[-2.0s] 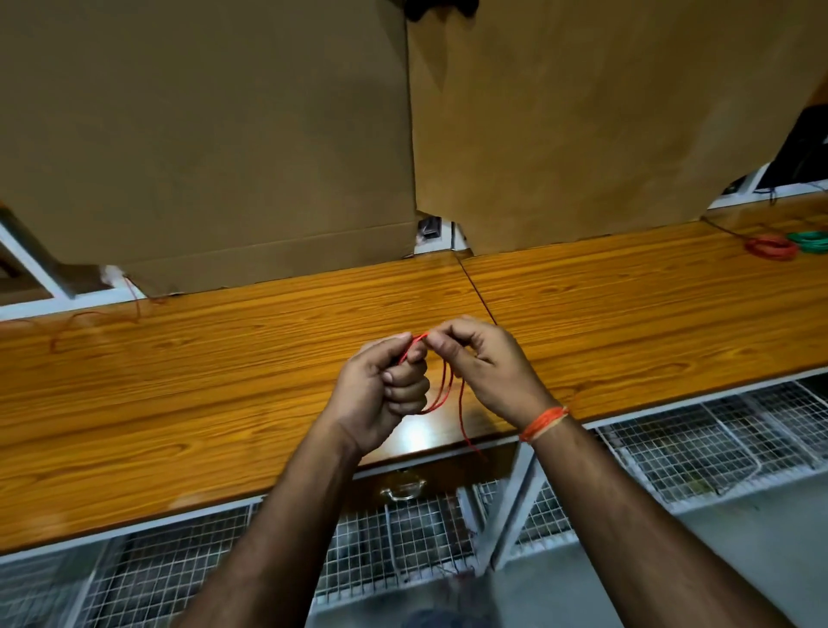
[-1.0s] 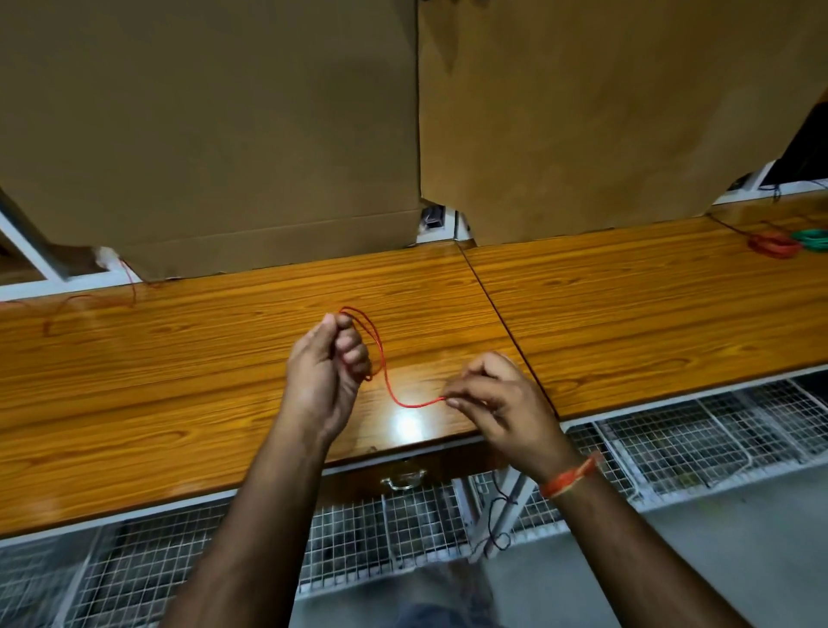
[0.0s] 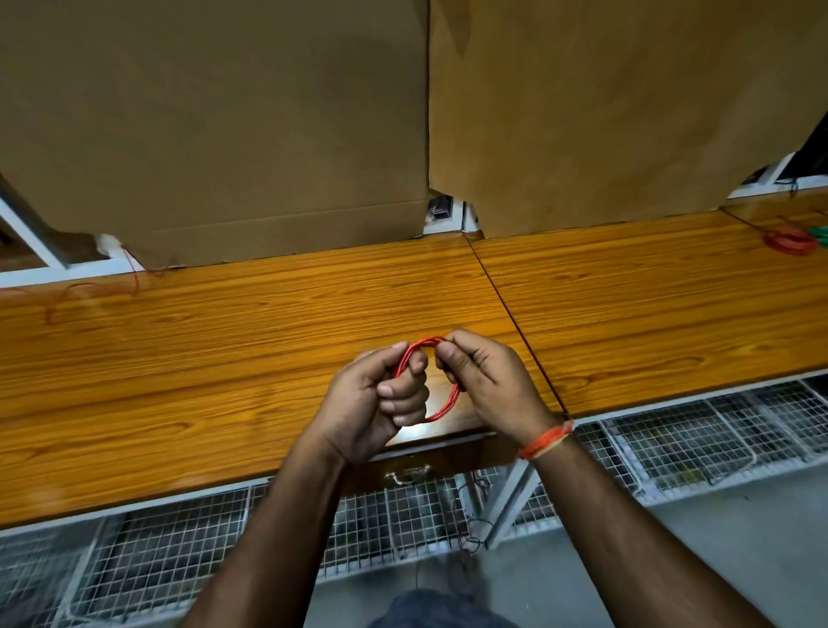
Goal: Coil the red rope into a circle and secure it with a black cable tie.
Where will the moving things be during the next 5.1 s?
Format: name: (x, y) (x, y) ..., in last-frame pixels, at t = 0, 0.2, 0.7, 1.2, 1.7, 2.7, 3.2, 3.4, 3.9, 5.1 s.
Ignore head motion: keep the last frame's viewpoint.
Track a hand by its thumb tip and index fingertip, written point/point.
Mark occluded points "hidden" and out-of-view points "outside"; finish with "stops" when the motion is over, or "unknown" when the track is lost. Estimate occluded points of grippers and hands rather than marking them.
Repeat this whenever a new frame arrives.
red rope: (428, 378) (430, 384) (369, 353) (388, 369) (399, 403) (445, 525) (436, 515) (427, 506) (400, 515) (341, 541)
left hand: (406, 345)/(419, 366) (403, 340)/(408, 363) (335, 330)/(328, 341) (368, 336)/(385, 352) (391, 361)/(387, 391) (443, 515)/(464, 561) (408, 490)/(431, 532) (393, 478)/(415, 517) (355, 463)/(407, 483) (314, 482)/(348, 529)
right hand: (441, 344)/(442, 371) (440, 351)/(428, 363) (458, 407)/(455, 395) (408, 386)/(399, 377) (404, 367)/(408, 369) (533, 530)/(531, 532) (490, 573)/(476, 557) (489, 507)/(482, 497) (426, 508)/(419, 501) (362, 468)/(358, 453)

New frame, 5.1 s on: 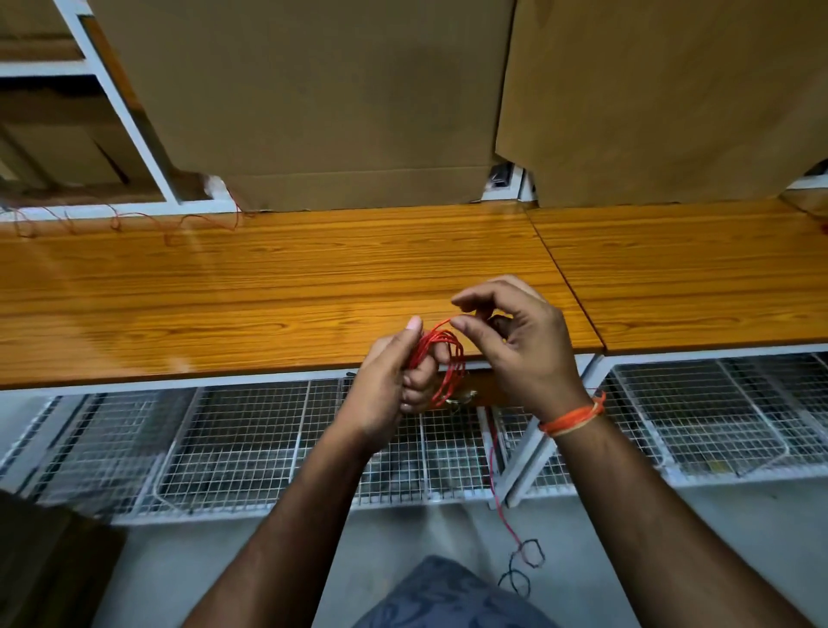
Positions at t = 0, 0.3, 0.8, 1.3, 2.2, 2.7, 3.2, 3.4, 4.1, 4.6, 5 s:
red rope: (439, 364) (452, 357) (530, 362) (567, 374) (470, 360) (495, 379) (485, 379) (520, 402) (420, 351) (476, 377) (498, 386)
left hand: (422, 321)/(445, 356) (434, 315)/(434, 347) (507, 328)/(533, 352) (545, 340)/(553, 358) (440, 324)/(467, 350) (483, 360)/(491, 377) (491, 368)/(484, 391) (515, 377)/(519, 410) (393, 331)/(412, 344) (455, 349)/(473, 386) (468, 350)/(486, 380)
right hand: (457, 317)/(457, 304) (472, 317)/(441, 337) (540, 298)/(529, 351) (572, 311)/(581, 361) (515, 380)/(508, 380) (507, 340)/(506, 346) (519, 390)/(521, 402) (525, 353)/(527, 370) (514, 414)/(509, 424) (506, 378)/(496, 365) (511, 334)/(481, 356)

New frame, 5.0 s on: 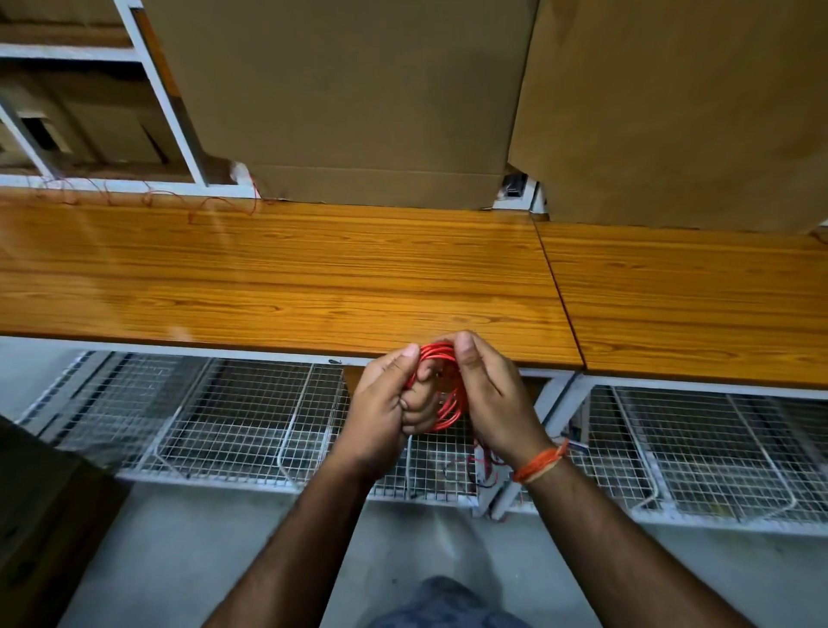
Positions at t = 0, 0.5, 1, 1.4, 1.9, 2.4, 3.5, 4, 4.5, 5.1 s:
red rope: (441, 385) (439, 395) (348, 357) (371, 366) (364, 380) (352, 397) (348, 386) (365, 386) (414, 389) (512, 402)
left hand: (416, 346)/(426, 377) (423, 364)/(447, 387) (311, 337)/(309, 350) (355, 337)/(374, 363) (341, 341)/(347, 366) (332, 347)/(346, 383) (339, 345)/(351, 386) (346, 339)/(353, 370) (396, 339)/(403, 376) (496, 363)/(508, 388)
right hand: (458, 336)/(435, 355) (465, 338)/(460, 377) (455, 414)/(451, 416) (381, 382)/(378, 379) (372, 342)/(374, 341) (373, 348)/(375, 381) (355, 362)/(356, 361) (381, 339)/(376, 368) (450, 327)/(423, 373) (515, 342)/(525, 374)

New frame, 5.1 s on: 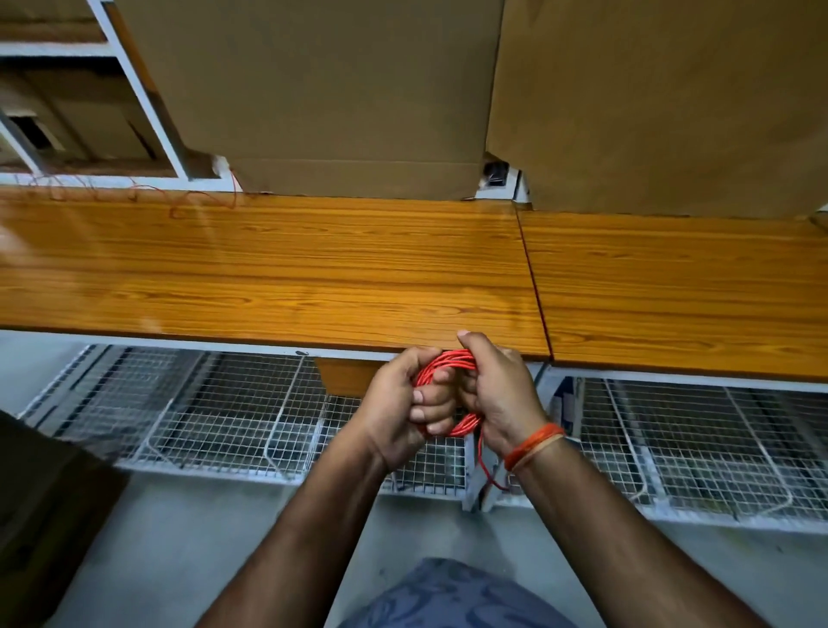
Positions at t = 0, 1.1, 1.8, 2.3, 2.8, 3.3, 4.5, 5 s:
red rope: (449, 391) (449, 364) (412, 347) (407, 364) (412, 374) (354, 339) (344, 313) (432, 311)
left hand: (435, 352)/(439, 377) (413, 332)/(422, 347) (408, 319)/(415, 357) (391, 317)/(398, 352) (394, 329)/(396, 357) (316, 313)/(330, 322) (318, 284)/(325, 295) (422, 291)/(435, 309)
right hand: (459, 331)/(463, 363) (487, 365)/(477, 367) (426, 354)/(423, 350) (413, 322)/(409, 338) (421, 321)/(424, 356) (407, 424)/(409, 433) (359, 384)/(367, 339) (406, 368)/(402, 366)

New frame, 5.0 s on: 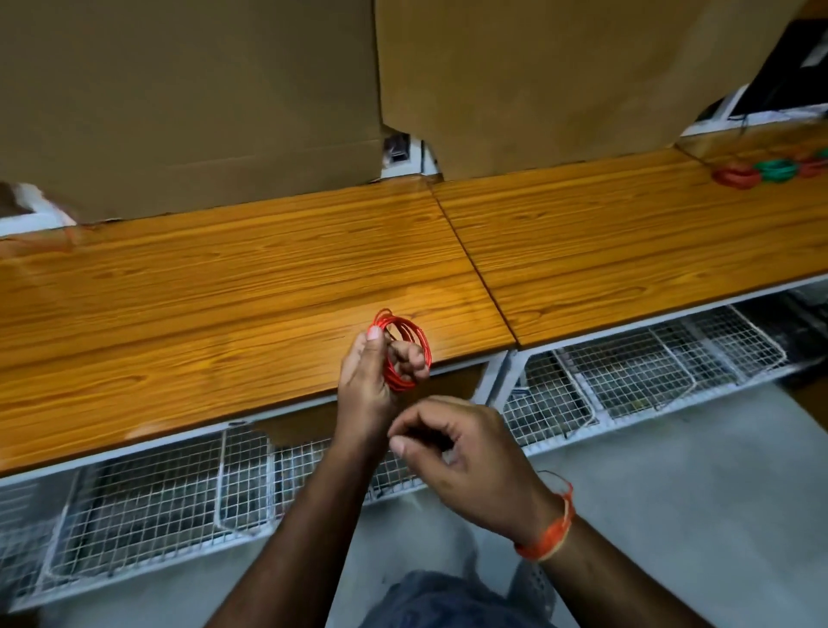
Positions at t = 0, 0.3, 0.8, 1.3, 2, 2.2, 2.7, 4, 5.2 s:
red rope: (402, 351) (545, 320) (617, 265) (704, 234) (783, 185) (824, 189) outside outside outside
left hand: (379, 326)/(399, 342) (523, 291)/(525, 308) (596, 238)/(616, 249) (686, 222)/(698, 244) (783, 177)/(774, 197) (818, 182)/(816, 199) outside outside outside
right hand: (398, 436)/(391, 434) (558, 332)/(576, 261) (629, 336)/(631, 330) (709, 265)/(701, 264) (784, 182)/(791, 179) outside outside outside outside

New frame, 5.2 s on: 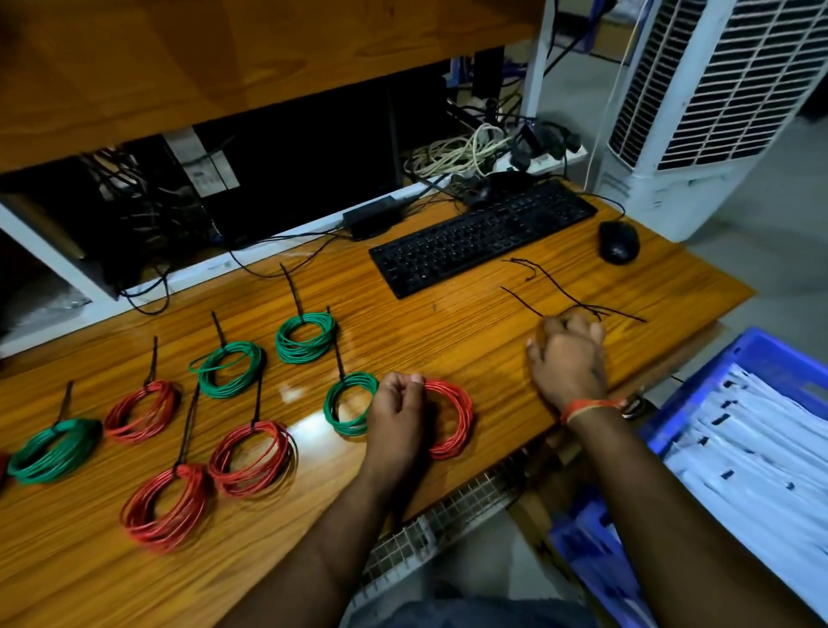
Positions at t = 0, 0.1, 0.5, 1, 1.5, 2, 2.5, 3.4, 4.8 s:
black cable tie: (599, 308) (589, 309) (465, 333) (462, 319) (464, 341) (457, 375) (420, 379) (437, 367) (424, 375)
left hand: (421, 369)/(425, 387) (417, 370)/(423, 389) (404, 375)/(408, 395) (404, 374)/(411, 394) (402, 370)/(411, 389) (398, 371)/(410, 386) (410, 381)/(410, 372) (422, 386)/(427, 389) (425, 382)/(424, 395)
right hand: (534, 340)/(548, 330) (521, 346)/(534, 340) (466, 381)/(457, 373) (455, 342)/(464, 352) (460, 357)/(463, 336) (445, 401)/(444, 401) (440, 412)/(434, 410) (437, 400)/(435, 408) (435, 373)/(431, 367)

